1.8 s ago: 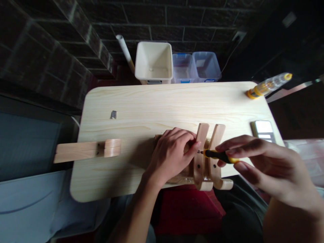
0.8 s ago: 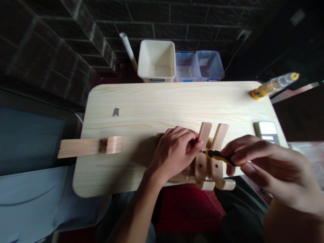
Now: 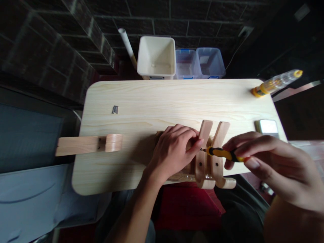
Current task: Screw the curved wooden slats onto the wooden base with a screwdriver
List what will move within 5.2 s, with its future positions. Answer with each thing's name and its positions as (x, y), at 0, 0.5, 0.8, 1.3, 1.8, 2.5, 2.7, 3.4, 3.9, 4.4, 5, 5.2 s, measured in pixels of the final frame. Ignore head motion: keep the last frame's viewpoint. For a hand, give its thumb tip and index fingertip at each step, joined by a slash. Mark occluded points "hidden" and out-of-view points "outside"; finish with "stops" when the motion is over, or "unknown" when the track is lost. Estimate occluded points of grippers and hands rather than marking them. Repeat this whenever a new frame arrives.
left hand: (203, 141)/(196, 144) (202, 142)/(196, 144) (202, 141)/(196, 144) (203, 140)/(197, 144) (203, 140)/(198, 143) (201, 141)/(201, 123) (198, 140)/(206, 120) (197, 139)/(209, 126) (196, 140)/(208, 128) (196, 139)/(205, 134) (224, 156)/(224, 146) (231, 165)/(226, 147)
right hand: (242, 165)/(237, 160) (244, 165)/(240, 161) (241, 166)/(236, 163) (242, 168)/(236, 161) (238, 175)/(235, 167) (237, 171)/(236, 161) (238, 170)/(235, 165) (239, 166)/(234, 166) (237, 169)/(235, 163) (235, 166)/(236, 158) (237, 158)/(236, 149) (240, 162)/(233, 153)

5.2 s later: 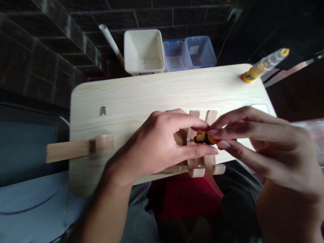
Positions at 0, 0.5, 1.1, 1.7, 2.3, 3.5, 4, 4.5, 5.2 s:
yellow and black screwdriver: (204, 138) (215, 136) (210, 140) (213, 139) (210, 136) (214, 141) (211, 137) (211, 137) (215, 138)
left hand: (214, 151)/(209, 135) (212, 145)/(213, 130) (212, 149)/(206, 137) (209, 143)/(217, 135) (212, 142)/(222, 134) (218, 148)/(229, 145) (216, 144)/(221, 137) (220, 146)/(221, 135) (222, 148)/(228, 136)
right hand: (221, 148)/(210, 139) (232, 147)/(220, 141) (224, 154)/(214, 140) (222, 155)/(206, 135) (209, 149)/(207, 146) (211, 157)/(202, 148) (208, 153)/(199, 142) (209, 154)/(204, 142) (216, 157)/(208, 138)

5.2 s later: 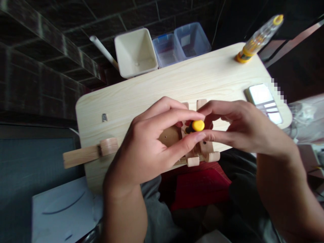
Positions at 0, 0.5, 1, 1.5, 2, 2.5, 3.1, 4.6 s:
yellow and black screwdriver: (196, 126) (195, 126) (195, 124) (193, 127) (193, 125) (191, 124) (184, 135) (183, 135)
left hand: (202, 134)/(206, 122) (201, 131)/(207, 124) (201, 131)/(197, 122) (204, 138)/(201, 122) (199, 133)/(204, 121) (196, 128)/(192, 115) (182, 116)/(178, 127) (181, 117)/(181, 124)
right hand: (199, 144)/(192, 127) (197, 138)/(190, 134) (196, 136)/(188, 130) (195, 139)/(192, 134) (194, 143)/(189, 134) (193, 141)/(185, 126) (193, 141)/(180, 134) (195, 138)/(179, 135)

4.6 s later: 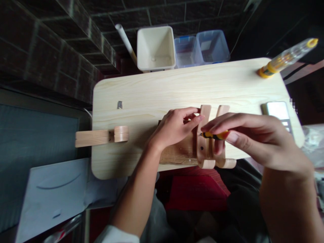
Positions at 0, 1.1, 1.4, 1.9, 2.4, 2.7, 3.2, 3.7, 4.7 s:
yellow and black screwdriver: (214, 135) (218, 131) (217, 131) (217, 131) (218, 129) (219, 130) (217, 130) stops
left hand: (203, 118)/(199, 125) (196, 130)/(203, 107) stops
right hand: (224, 140)/(213, 134) (232, 139)/(222, 127) (230, 142)/(224, 129) (231, 139)/(223, 126) (230, 139)/(228, 122) (231, 137)/(219, 124) (223, 140)/(224, 127) (228, 137)/(221, 129) (225, 138)/(219, 126)

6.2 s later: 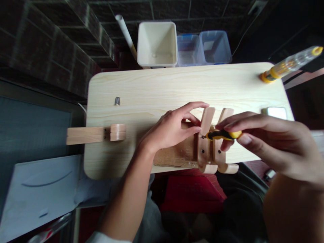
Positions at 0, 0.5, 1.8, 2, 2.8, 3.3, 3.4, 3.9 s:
yellow and black screwdriver: (222, 135) (223, 133) (267, 94) (255, 88) (221, 118) stops
wooden base with attached slats: (189, 146) (189, 146) (195, 148) (195, 147) (194, 151) stops
curved wooden slat: (97, 134) (97, 134) (97, 134) (97, 134) (97, 134) (97, 134) (97, 134) (35, 198)
left hand: (199, 130)/(208, 108) (199, 130)/(209, 107) (202, 130)/(207, 106) (203, 130)/(201, 115) (206, 130)/(192, 131) (195, 127)/(190, 120) (195, 125)/(190, 116) (128, 144)/(121, 134)
right hand: (236, 144)/(228, 132) (236, 143)/(231, 128) (318, 88)/outside (271, 100)/(281, 101) (225, 139)/(229, 130) (217, 137)/(222, 129) stops

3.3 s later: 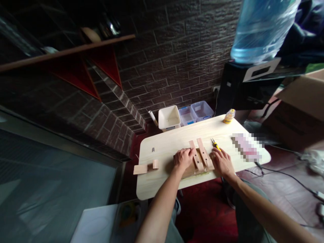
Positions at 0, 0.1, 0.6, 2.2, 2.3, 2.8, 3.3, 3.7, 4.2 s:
curved wooden slat: (146, 167) (146, 167) (145, 169) hidden (145, 158) (181, 156) (188, 157) stops
left hand: (193, 152)/(190, 149) (192, 151)/(189, 147) (163, 163)/(160, 159) unknown
right hand: (210, 158)/(211, 152) (210, 158)/(211, 151) (212, 159)/(212, 152) (220, 156)/(221, 151) (220, 156)/(221, 150) (221, 156)/(223, 151) (221, 156)/(223, 151) (220, 158)/(221, 151) (206, 168)/(207, 154)

